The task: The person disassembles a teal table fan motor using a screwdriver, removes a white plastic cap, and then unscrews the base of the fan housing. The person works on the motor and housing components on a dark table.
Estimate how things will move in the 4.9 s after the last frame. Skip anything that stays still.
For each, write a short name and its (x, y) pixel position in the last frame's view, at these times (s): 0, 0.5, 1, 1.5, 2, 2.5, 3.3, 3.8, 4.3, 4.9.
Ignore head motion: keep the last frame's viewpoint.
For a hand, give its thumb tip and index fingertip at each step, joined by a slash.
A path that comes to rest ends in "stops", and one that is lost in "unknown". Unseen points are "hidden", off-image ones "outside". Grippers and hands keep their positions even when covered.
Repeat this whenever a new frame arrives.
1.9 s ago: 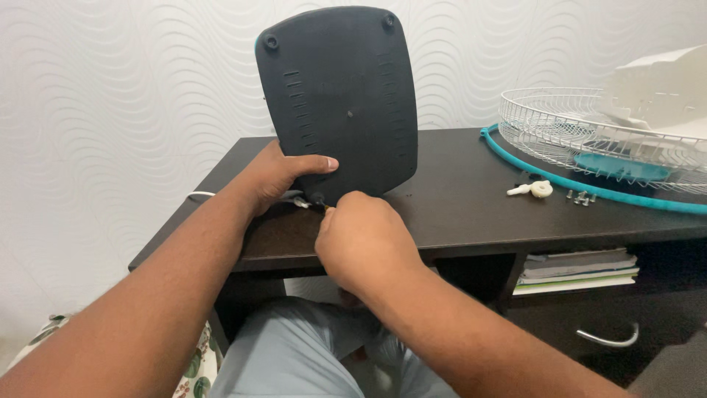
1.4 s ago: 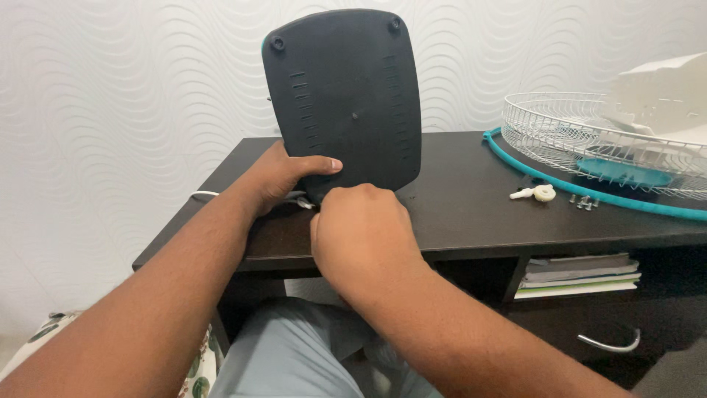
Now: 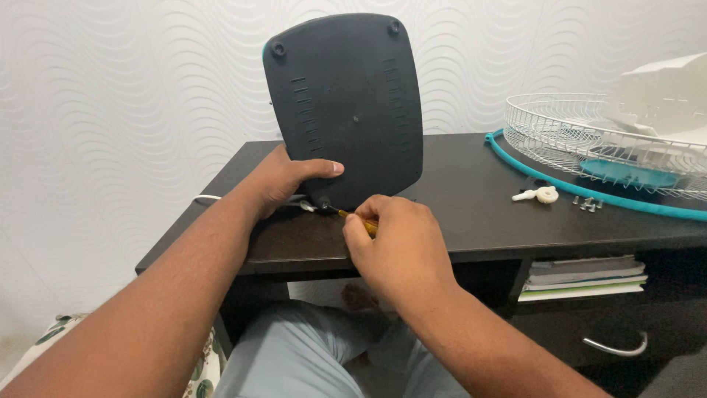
yellow-handled screwdriver: (358, 221) (354, 218) (351, 218) (333, 211) (338, 212) (343, 214) (344, 233) (350, 227) stops
right hand: (352, 221)/(359, 223) (347, 220)/(360, 215) (344, 218)/(355, 215) (334, 215)/(345, 212) (326, 214)/(343, 215) (330, 213)/(350, 214) (329, 232)/(338, 222) (331, 222)/(349, 223) stops

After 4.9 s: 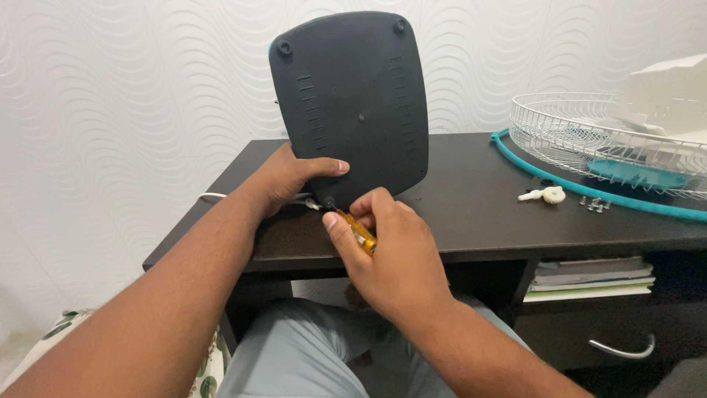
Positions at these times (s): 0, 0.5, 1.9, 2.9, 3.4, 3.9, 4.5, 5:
yellow-handled screwdriver: (355, 228) (352, 231) (373, 163) (368, 161) (368, 164) (375, 162) (367, 166) (360, 164)
right hand: (333, 222)/(354, 221) (332, 229)/(348, 217) (319, 208)/(346, 197) (330, 207)/(342, 205) (337, 207)/(341, 198) (332, 198)/(335, 185) (335, 202)/(335, 202) (324, 200)/(341, 210)

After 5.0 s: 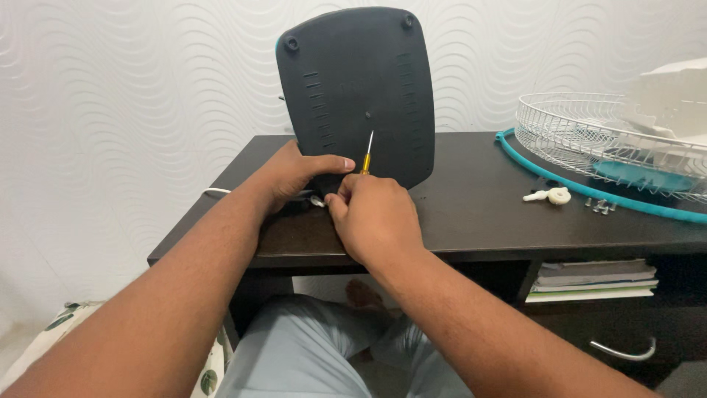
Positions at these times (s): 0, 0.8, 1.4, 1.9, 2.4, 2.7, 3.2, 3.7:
black fan base: (359, 106) (358, 108) (343, 105) (319, 102) (341, 103) (334, 103) stops
yellow-handled screwdriver: (366, 164) (374, 163) (383, 163) stops
left hand: (349, 168)/(346, 165) (350, 168)/(347, 160) (317, 114)/(315, 124) (292, 123)/(290, 136) (329, 157)/(302, 139) (326, 158)/(284, 151) (310, 209)/(301, 195) (316, 210)/(314, 201)
right hand: (329, 199)/(346, 209) (336, 204)/(347, 208) (346, 202)/(355, 205) (341, 202)/(352, 202) (342, 198)/(352, 200) (341, 198)/(352, 200) (342, 198)/(350, 197) (343, 194)/(347, 192)

